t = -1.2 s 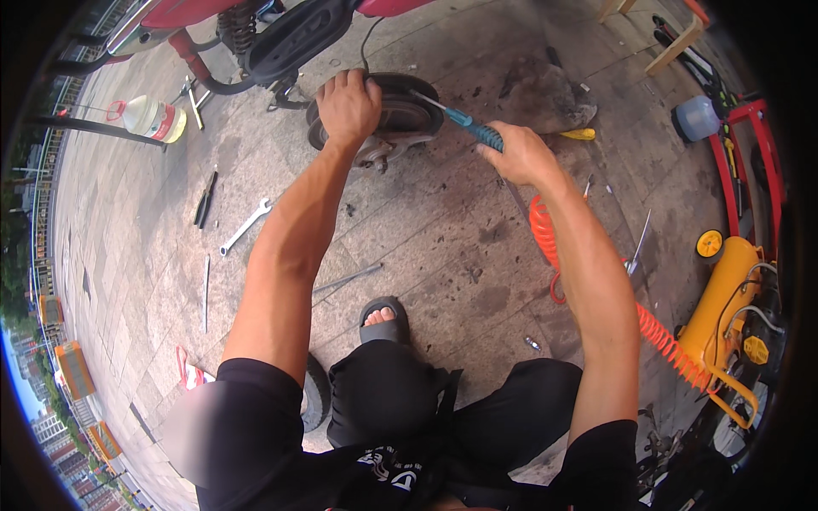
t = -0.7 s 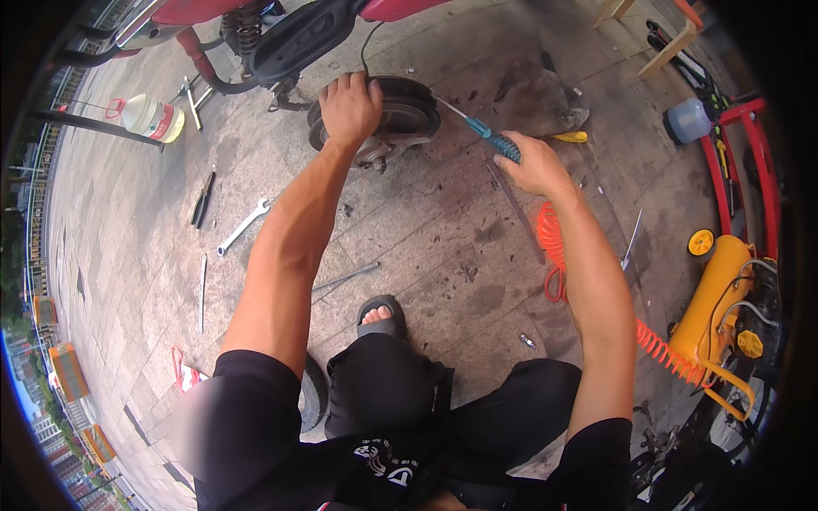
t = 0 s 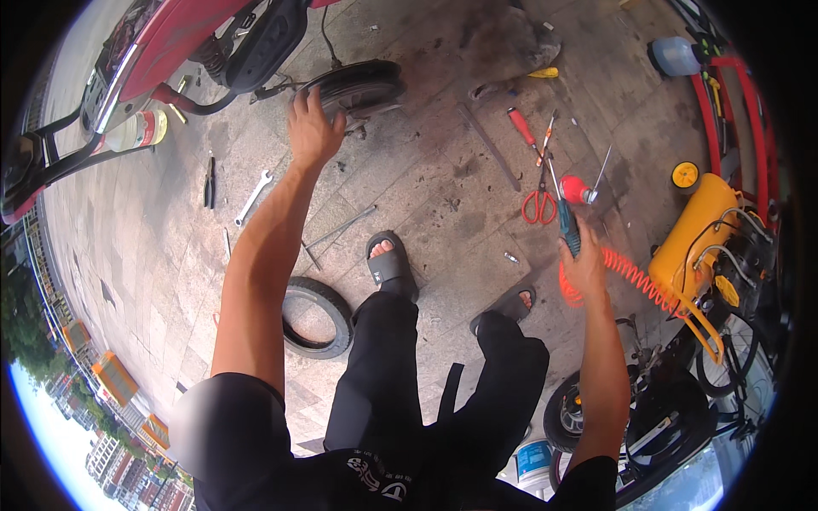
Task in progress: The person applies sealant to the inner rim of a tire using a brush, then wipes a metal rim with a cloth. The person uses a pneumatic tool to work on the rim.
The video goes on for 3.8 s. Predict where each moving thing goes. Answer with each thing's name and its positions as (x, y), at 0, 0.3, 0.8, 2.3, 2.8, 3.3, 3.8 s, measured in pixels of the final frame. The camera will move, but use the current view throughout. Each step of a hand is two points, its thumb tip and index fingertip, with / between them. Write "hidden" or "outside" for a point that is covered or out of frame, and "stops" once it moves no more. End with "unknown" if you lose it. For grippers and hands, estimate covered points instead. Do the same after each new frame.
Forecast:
black metal hub motor wheel rim: (351, 93) (343, 96) (356, 88) (335, 117) (344, 108) (350, 109) (356, 113)
teal air blow gun with orange coiled hose: (567, 224) (552, 288) (539, 178) (410, 147) (412, 107) (406, 56) (399, 52)
left hand: (342, 114)/(316, 85) (324, 165)/(305, 141) (344, 86)/(340, 85) (338, 149)/(332, 134) (353, 109)/(340, 109) (380, 113)/(365, 117) (389, 111)/(377, 117)
right hand: (560, 241)/(577, 212) (548, 313)/(566, 274) (549, 180)/(540, 191) (416, 140)/(414, 170) (416, 99)/(425, 127) (407, 47)/(438, 61) (401, 45)/(435, 49)

